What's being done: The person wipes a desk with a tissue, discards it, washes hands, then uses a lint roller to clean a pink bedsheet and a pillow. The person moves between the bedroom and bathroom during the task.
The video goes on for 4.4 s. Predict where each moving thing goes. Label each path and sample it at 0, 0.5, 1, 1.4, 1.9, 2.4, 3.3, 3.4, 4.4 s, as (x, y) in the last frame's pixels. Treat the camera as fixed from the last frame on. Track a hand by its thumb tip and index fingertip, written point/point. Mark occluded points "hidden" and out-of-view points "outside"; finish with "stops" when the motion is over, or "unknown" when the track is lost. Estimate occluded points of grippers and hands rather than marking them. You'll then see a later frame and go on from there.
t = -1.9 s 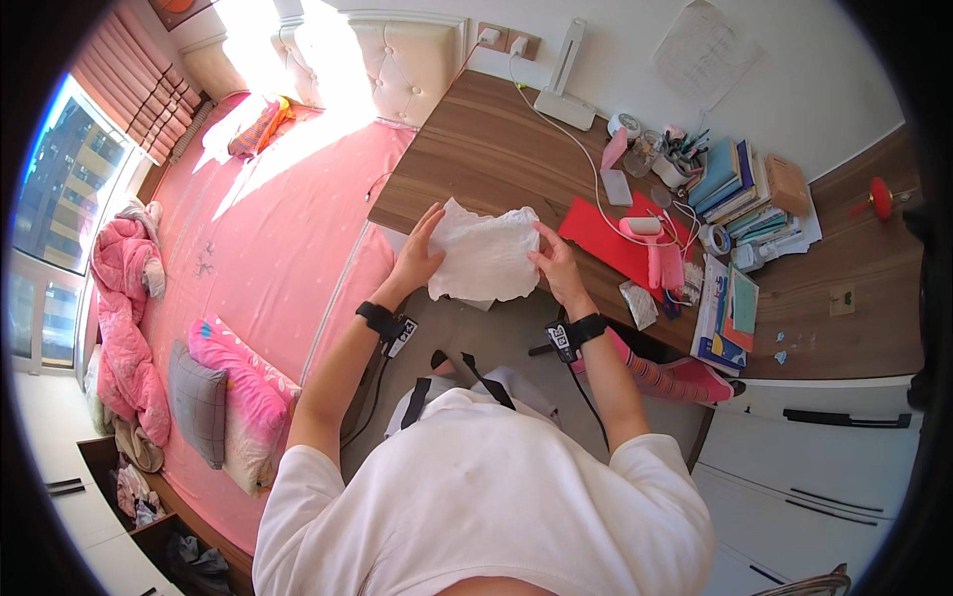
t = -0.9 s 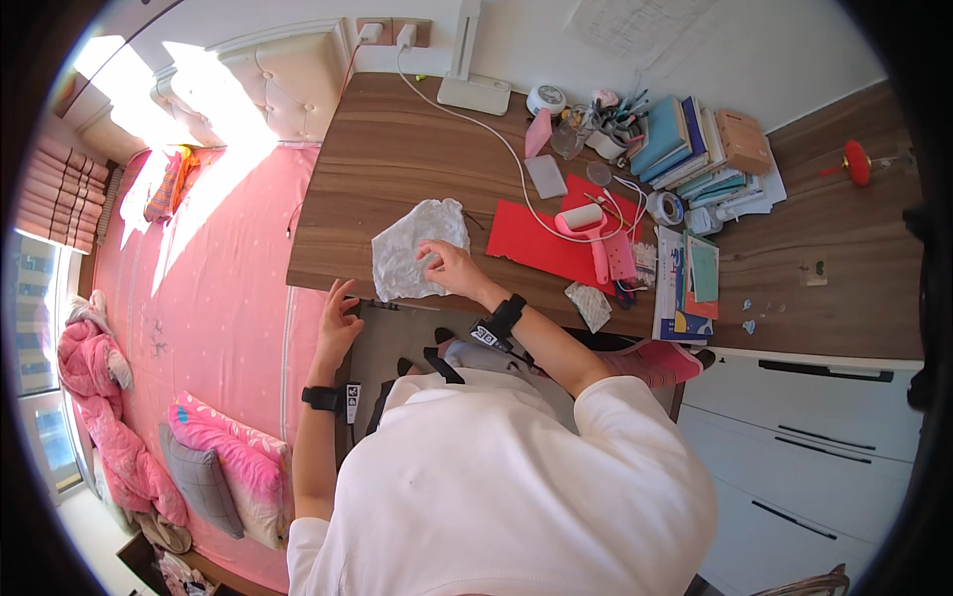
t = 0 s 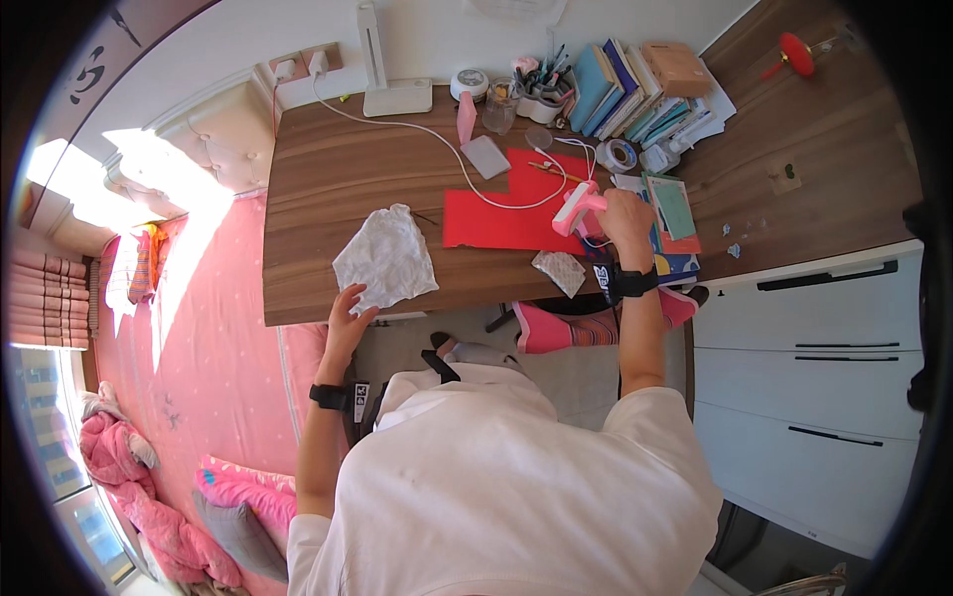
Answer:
pink lint roller: (578, 207) (421, 224) (306, 294) (278, 357) (283, 475) outside outside outside outside
left hand: (375, 311)/(364, 286) (364, 242)/(362, 225) (292, 290)/(279, 265) (240, 358)/(260, 327) (275, 478)/(265, 444) outside outside outside outside
right hand: (597, 210)/(607, 201) (491, 244)/(485, 215) (389, 282)/(368, 261) (347, 321)/(321, 302) (293, 456)/(280, 449) (393, 592)/(377, 587) outside outside outside

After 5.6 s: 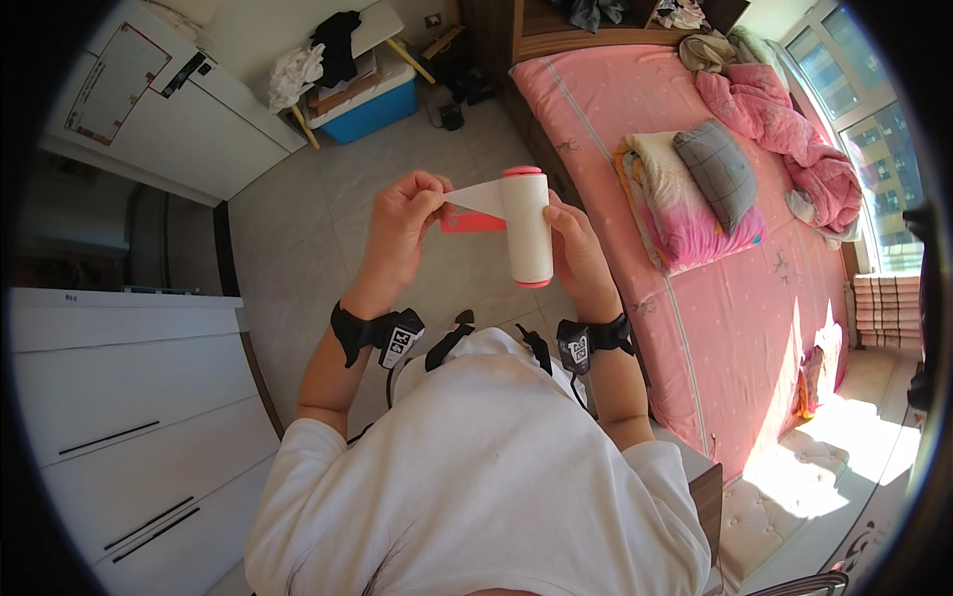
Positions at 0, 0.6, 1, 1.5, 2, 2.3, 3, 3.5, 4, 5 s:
pink lint roller: (523, 226) (510, 222) (522, 209) (548, 222) (595, 281) (625, 348) (655, 397) (703, 380) (756, 397) (693, 360)
white lint roller sheet: (476, 198) (452, 180) (432, 189) (413, 205) (338, 167) (360, 208) (419, 249) (419, 249) hidden hidden
left hand: (440, 194)/(440, 201) (400, 167)/(406, 166) (339, 175)/(344, 174) (314, 186)/(315, 188) (330, 203)/(330, 209) (345, 192)/(346, 199) (474, 242)/(467, 226) (578, 248)/(576, 237) (631, 303)/(630, 293) (692, 360)/(686, 355)
right hand: (545, 208)/(519, 205) (532, 215)/(497, 201) (544, 223)/(544, 202) (567, 234)/(570, 217) (600, 293)/(606, 290) (619, 356)/(631, 357) (652, 399)/(654, 406) (695, 383)/(701, 388) (749, 393)/(749, 403) (698, 372)/(684, 372)

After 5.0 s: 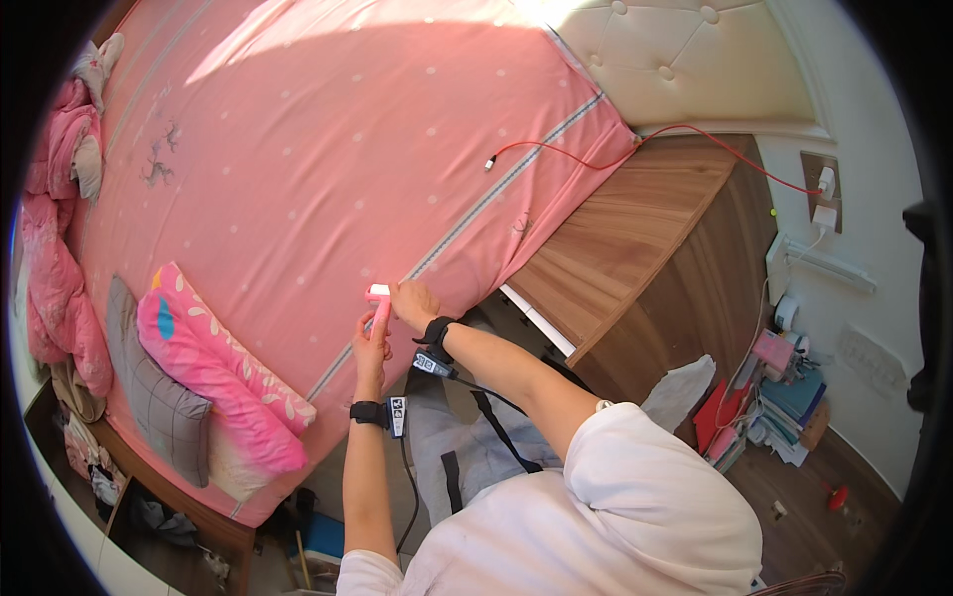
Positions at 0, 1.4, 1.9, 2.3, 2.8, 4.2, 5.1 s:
pink lint roller: (380, 299) (480, 207) (431, 244) (503, 215) (481, 143) (413, 13) outside
red charging cable: (648, 139) (680, 226) (709, 286) (750, 136) stops
left hand: (383, 323)/(379, 315) (458, 235)/(462, 211) (408, 281)/(404, 259) (483, 240)/(483, 216) (504, 194)/(479, 172) (353, 201)/(354, 223) (351, 206)/(353, 229)
right hand: (392, 279)/(404, 290) (790, 207)/(784, 183) (831, 300)/(835, 288) (784, 288)/(788, 278) (569, 183)/(574, 165) (427, 29)/(439, 22) outside

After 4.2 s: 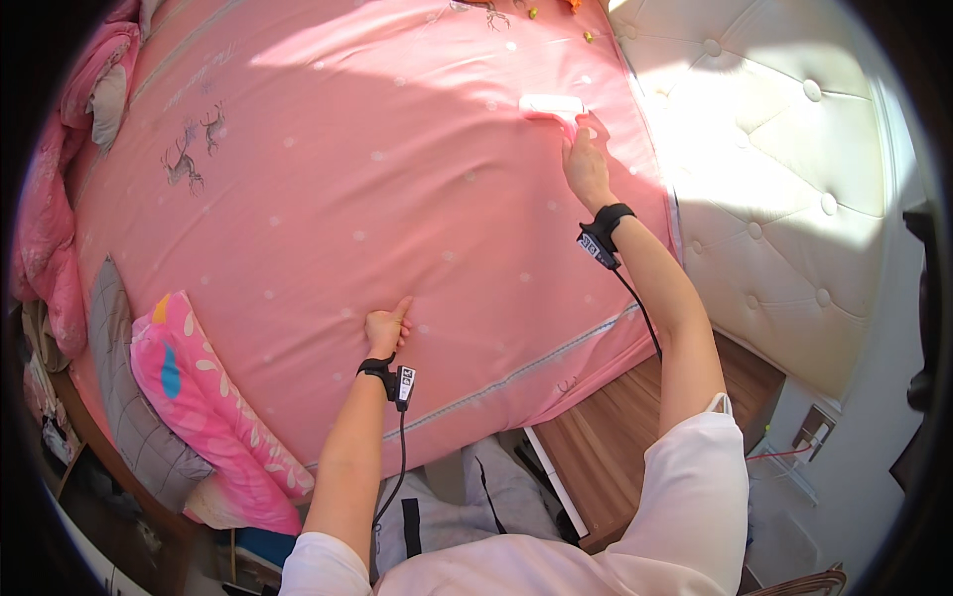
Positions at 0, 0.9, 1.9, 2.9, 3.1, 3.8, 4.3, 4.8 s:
pink lint roller: (557, 112) (612, 56) (430, 93) (485, 285) (364, 161) (308, 159) (332, 283) (191, 120)
left hand: (409, 299)/(404, 325) (405, 303)/(401, 330) (412, 301)/(410, 329) (394, 323)/(395, 344) (300, 323)/(312, 348) stops
right hand: (564, 143)/(579, 137) (612, 82)/(621, 90) (443, 131)/(460, 119) (507, 311)/(515, 296) (390, 194)/(404, 178) (326, 194)/(341, 178) (357, 317)/(365, 300) (198, 137)/(215, 113)

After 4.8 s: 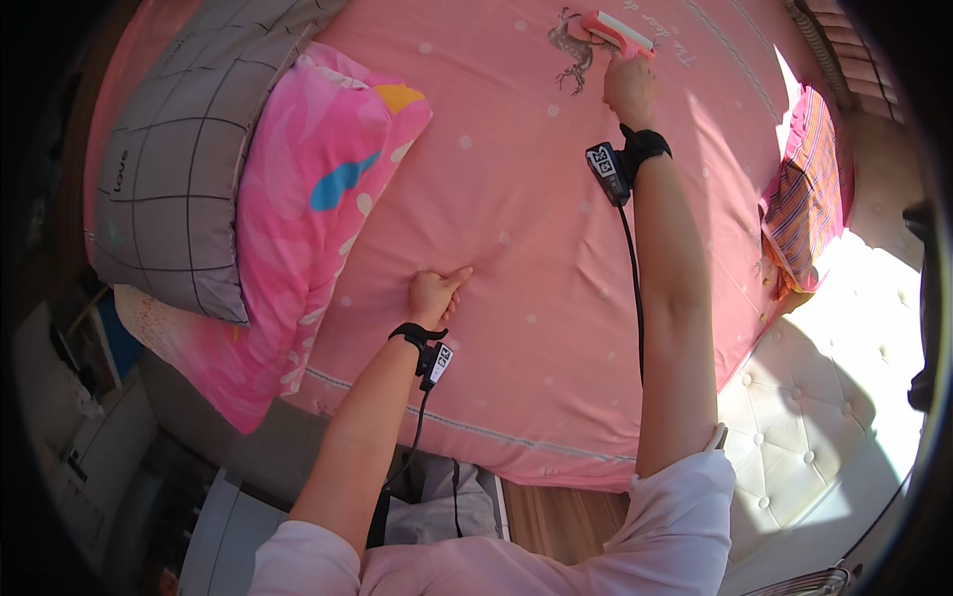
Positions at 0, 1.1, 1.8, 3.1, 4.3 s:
pink lint roller: (619, 37) (529, 324) (454, 399) (415, 345) (395, 394)
gray checked pillow: (186, 149) (186, 149) (186, 149) (186, 149) (155, 148)
left hand: (471, 267)/(454, 296) (355, 403)/(358, 415) (339, 421)/(344, 430) (237, 387)/(248, 393) (115, 183)/(136, 169)
right hand: (608, 55)/(631, 64) (510, 366)/(526, 364) (433, 429)/(446, 434) (395, 380)/(412, 379) (191, 222)/(228, 192)

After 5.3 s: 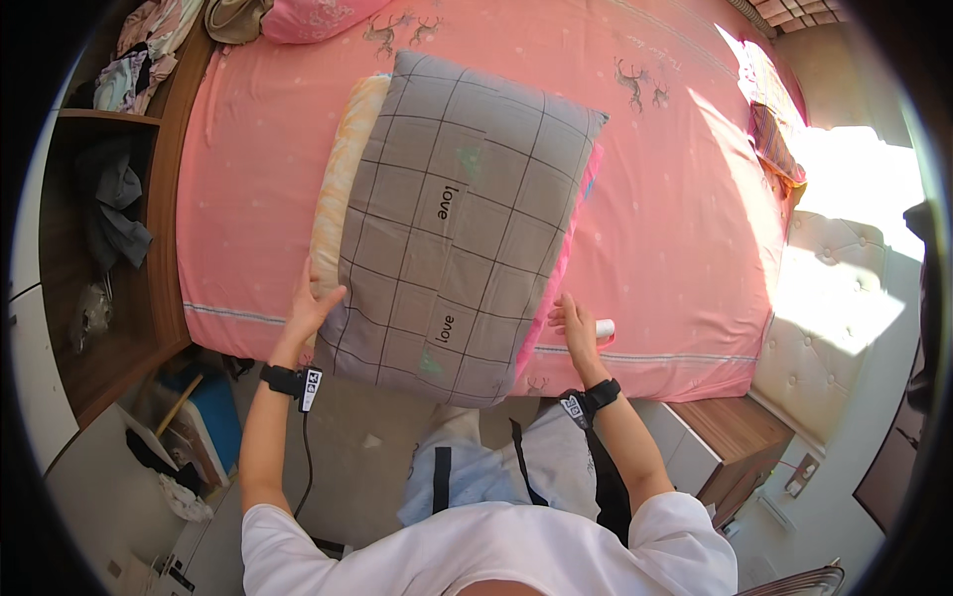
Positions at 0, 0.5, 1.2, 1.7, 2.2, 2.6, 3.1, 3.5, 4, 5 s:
pink lint roller: (602, 332) (602, 332) (602, 332) (602, 332) (602, 332) (587, 349) (589, 360) (522, 278) (551, 172) (602, 203)
gray checked pillow: (459, 226) (441, 222) (602, 269) (763, 304) (765, 295) stops
folded pink and yellow quilt: (343, 194) (529, 281) (646, 273) (789, 335) (727, 290) stops
left hand: (340, 292)/(309, 258) (300, 231)/(315, 247) (386, 308)/(383, 293) (695, 288)/(682, 277) (667, 356)/(655, 337) (561, 377)/(556, 372) (484, 410)/(484, 406) (425, 433)/(425, 430) (419, 448)/(420, 445) (433, 441)/(433, 436)
right hand: (552, 303)/(550, 305) (539, 234)/(527, 229) (694, 271)/(682, 243) (809, 309)/(798, 305) (751, 335)/(772, 311) (675, 332)/(675, 325) (579, 368)/(586, 368) (532, 286)/(548, 280) (548, 175)/(557, 193) (600, 205)/(600, 222)

